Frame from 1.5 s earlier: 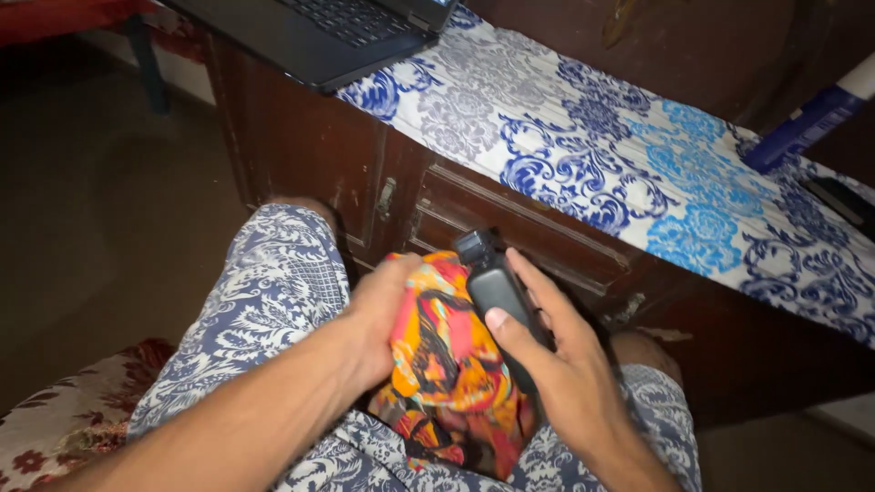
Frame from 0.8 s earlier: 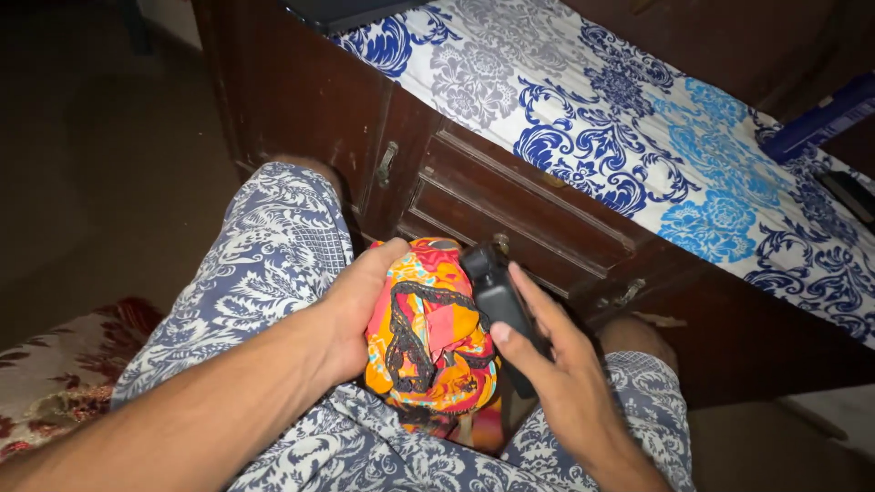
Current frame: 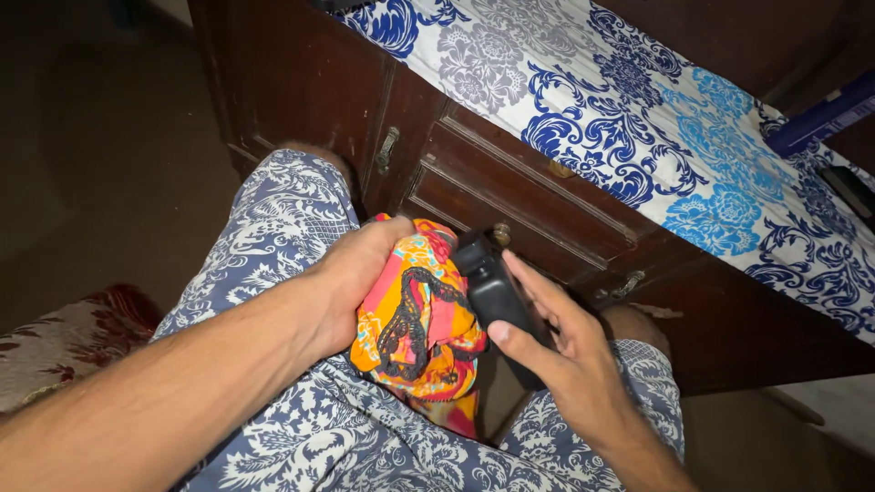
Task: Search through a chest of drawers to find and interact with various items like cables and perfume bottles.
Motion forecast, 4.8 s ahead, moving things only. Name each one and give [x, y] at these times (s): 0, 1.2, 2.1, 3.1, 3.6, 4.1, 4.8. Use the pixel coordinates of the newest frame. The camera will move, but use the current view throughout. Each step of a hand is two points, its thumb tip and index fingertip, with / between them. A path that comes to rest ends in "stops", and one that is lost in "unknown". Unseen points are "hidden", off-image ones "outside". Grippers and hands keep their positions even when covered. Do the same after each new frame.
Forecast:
orange and red patterned cloth: [418, 317] outside stops
black perfume bottle: [509, 317] [481, 278] [476, 349] [494, 349] [475, 370] [464, 379] [499, 359]
black perfume cap: [474, 253] [473, 204] [402, 242] [432, 253] [415, 253] [403, 244] [451, 257]
left hand: [416, 229]/[450, 252] outside [402, 226]/[406, 237] [418, 238]/[442, 261] [411, 236]/[418, 253] [394, 224]/[409, 246] [445, 243]/[459, 266]
right hand: [500, 329]/[508, 261] [521, 244]/[468, 257] [488, 318]/[459, 328] [523, 301]/[474, 304] [450, 336]/[471, 260] [430, 341]/[450, 272] [517, 298]/[478, 299]

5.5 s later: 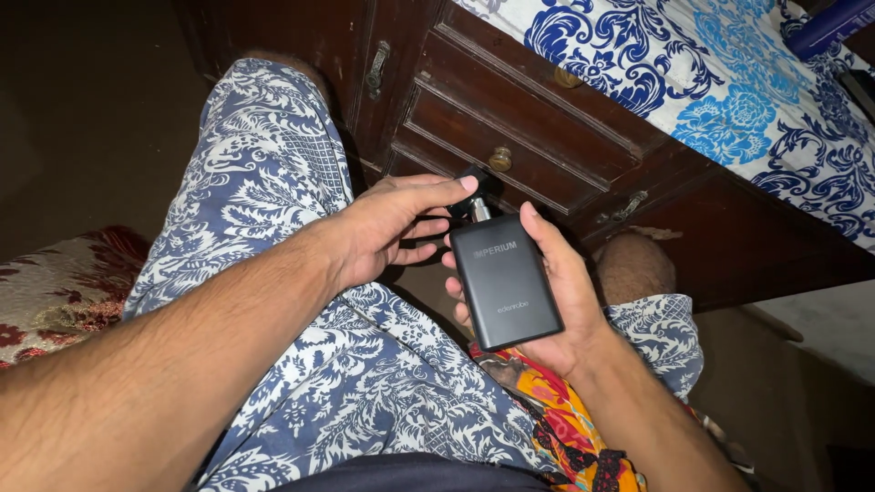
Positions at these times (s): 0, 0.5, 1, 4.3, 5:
orange and red patterned cloth: [561, 417] [561, 417] [561, 417] [579, 354] [520, 411]
black perfume bottle: [505, 282] [504, 292] [492, 305] outside outside
black perfume cap: [473, 190] [479, 216] [468, 229] hidden hidden
blue Fogg spray can: [829, 29] [829, 29] [829, 29] outside [459, 277]
white spray can cap: hidden hidden hidden outside [421, 200]
left hand: [470, 185]/[466, 200] [485, 219]/[472, 239] [481, 228]/[468, 246] [543, 409]/[552, 394] [411, 173]/[428, 193]
right hand: [532, 206]/[462, 237] [520, 218]/[459, 243] [479, 260]/[464, 218] outside [459, 255]/[441, 268]

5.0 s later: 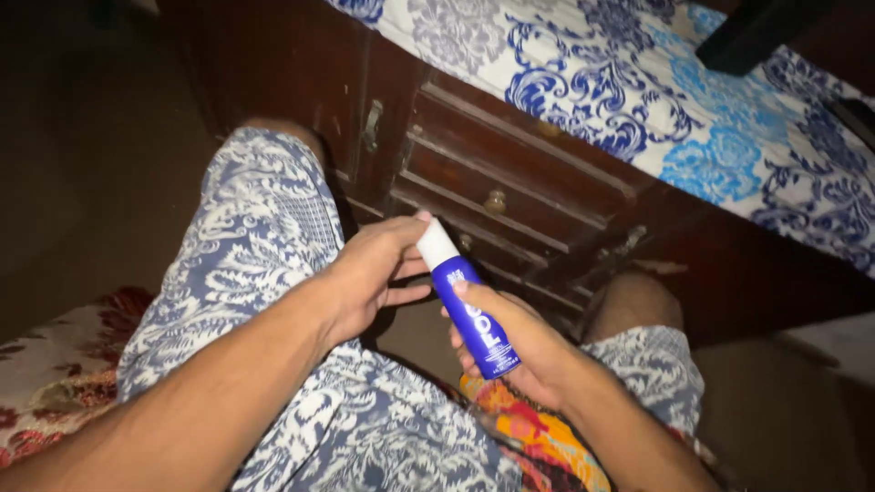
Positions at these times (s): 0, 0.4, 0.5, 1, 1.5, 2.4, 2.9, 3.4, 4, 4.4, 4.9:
blue Fogg spray can: [474, 317] [481, 331] [479, 330] [471, 299] [482, 346] [488, 338] [482, 342] [475, 349] [460, 347] [478, 343] [503, 324]
white spray can cap: [435, 243] [437, 257] [436, 262] [429, 262] [449, 263] [470, 260] [462, 263] [435, 266] [418, 276] [406, 248] [420, 259]
left hand: [425, 219]/[441, 236] [444, 243]/[449, 253] [446, 245]/[439, 260] [440, 231]/[421, 272] [457, 240]/[445, 272] outside [457, 75]/[470, 80] [440, 267]/[443, 281] [427, 270]/[424, 270] [410, 229]/[419, 250] [415, 237]/[432, 248]
right hand: [474, 295]/[456, 307] [462, 301]/[452, 312] [453, 312]/[457, 312] [450, 324]/[480, 276] [437, 327]/[455, 296] [450, 302]/[463, 302] [446, 303]/[459, 302] [450, 299]/[429, 308] [420, 336]/[436, 308] [456, 291]/[446, 292] [516, 264]/[483, 243]

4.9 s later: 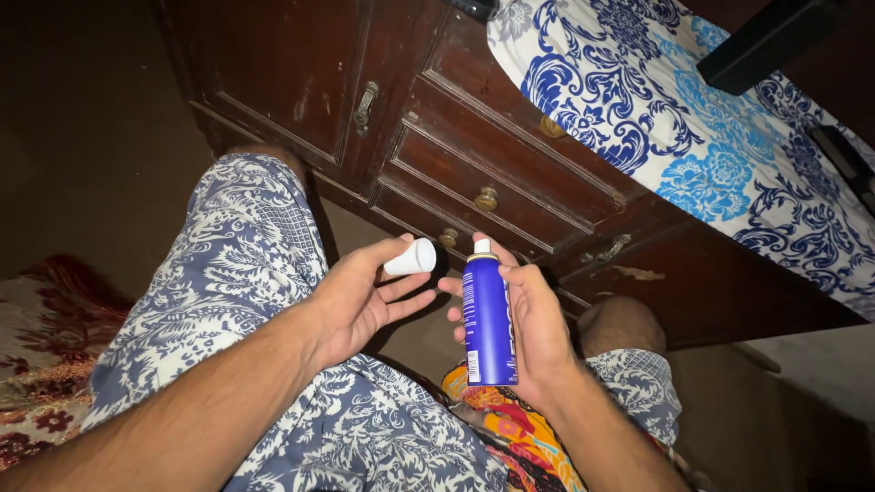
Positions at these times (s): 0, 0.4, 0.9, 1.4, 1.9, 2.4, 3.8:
orange and red patterned cloth: [517, 429] [517, 429] [517, 429] [517, 429] [517, 429] [517, 429] [498, 386]
blue Fogg spray can: [489, 323] [487, 334] [469, 357] [464, 370] [481, 357] [433, 324] [421, 342]
white spray can cap: [409, 258] [429, 268] [434, 273] [433, 284] [469, 273] [433, 240] hidden
left hand: [405, 237]/[420, 247] [417, 247]/[427, 259] [431, 262]/[419, 265] [448, 285]/[441, 296] [460, 281]/[460, 314] [435, 258]/[449, 268] [453, 282]/[464, 322]
right hand: [502, 265]/[470, 244] [460, 289]/[471, 270] [447, 322]/[453, 274] [425, 335]/[439, 255] [457, 304]/[473, 256] [470, 271]/[461, 267] [478, 266]/[463, 252]

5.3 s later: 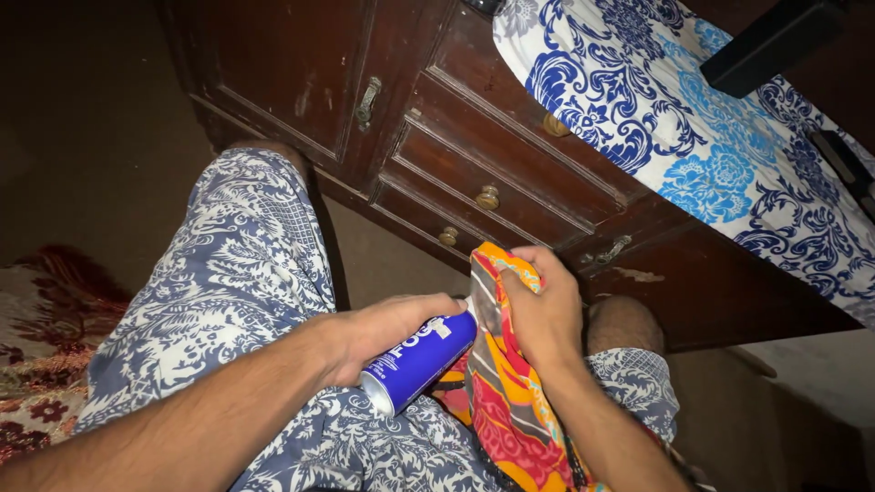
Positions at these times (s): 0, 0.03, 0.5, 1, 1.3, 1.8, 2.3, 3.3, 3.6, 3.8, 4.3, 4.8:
orange and red patterned cloth: [506, 383] [506, 383] [469, 371] [499, 375] [518, 353] [494, 368] [506, 370] [454, 350] [439, 356] [477, 350] [493, 364] [493, 364]
blue Fogg spray can: [420, 361] [419, 361] [393, 306] [417, 332] [403, 318] [403, 331] [413, 322] [392, 324] [383, 328] [402, 338] stops
white spray can cap: [470, 306] [471, 305] [410, 228] [468, 280] [437, 263] [447, 256] [457, 248] hidden hidden hidden [456, 293] [457, 290]
left hand: [459, 305]/[465, 342] [462, 306]/[465, 346] [392, 241]/[435, 261] [446, 283]/[457, 319] [425, 271]/[444, 299] [449, 279]/[463, 309] [452, 271]/[453, 301] [434, 256]/[460, 280] [415, 238]/[448, 257] [437, 278]/[447, 317] [441, 286]/[446, 323] [448, 283]/[451, 323]
right hand: [501, 270]/[506, 257] [507, 271]/[512, 259] [441, 321]/[411, 268] [491, 290]/[484, 262] [523, 270]/[482, 270] [480, 276]/[460, 263] [491, 278]/[456, 297] [436, 285]/[423, 245] [419, 315]/[414, 244] [452, 273]/[452, 240] [466, 284]/[467, 255] [466, 281]/[466, 260]

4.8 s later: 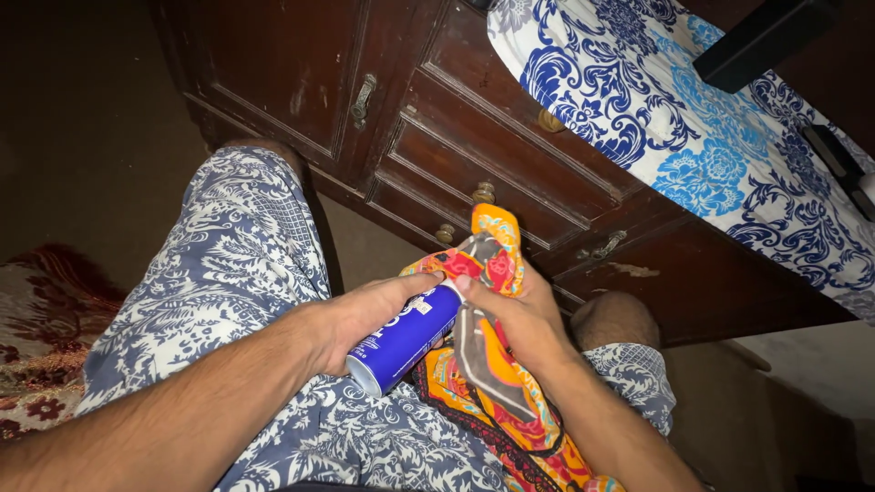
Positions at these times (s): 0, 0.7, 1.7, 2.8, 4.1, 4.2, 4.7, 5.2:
blue Fogg spray can: [405, 339] [398, 326] [410, 335] [399, 355] stops
white spray can cap: [454, 288] [430, 263] [454, 269] [448, 291] stops
left hand: [445, 281]/[449, 321] [414, 277]/[438, 303] [439, 279]/[447, 315] [462, 302]/[456, 331] stops
right hand: [462, 279]/[462, 258] [507, 260]/[470, 277] [482, 267]/[471, 259] [472, 281]/[454, 294] stops

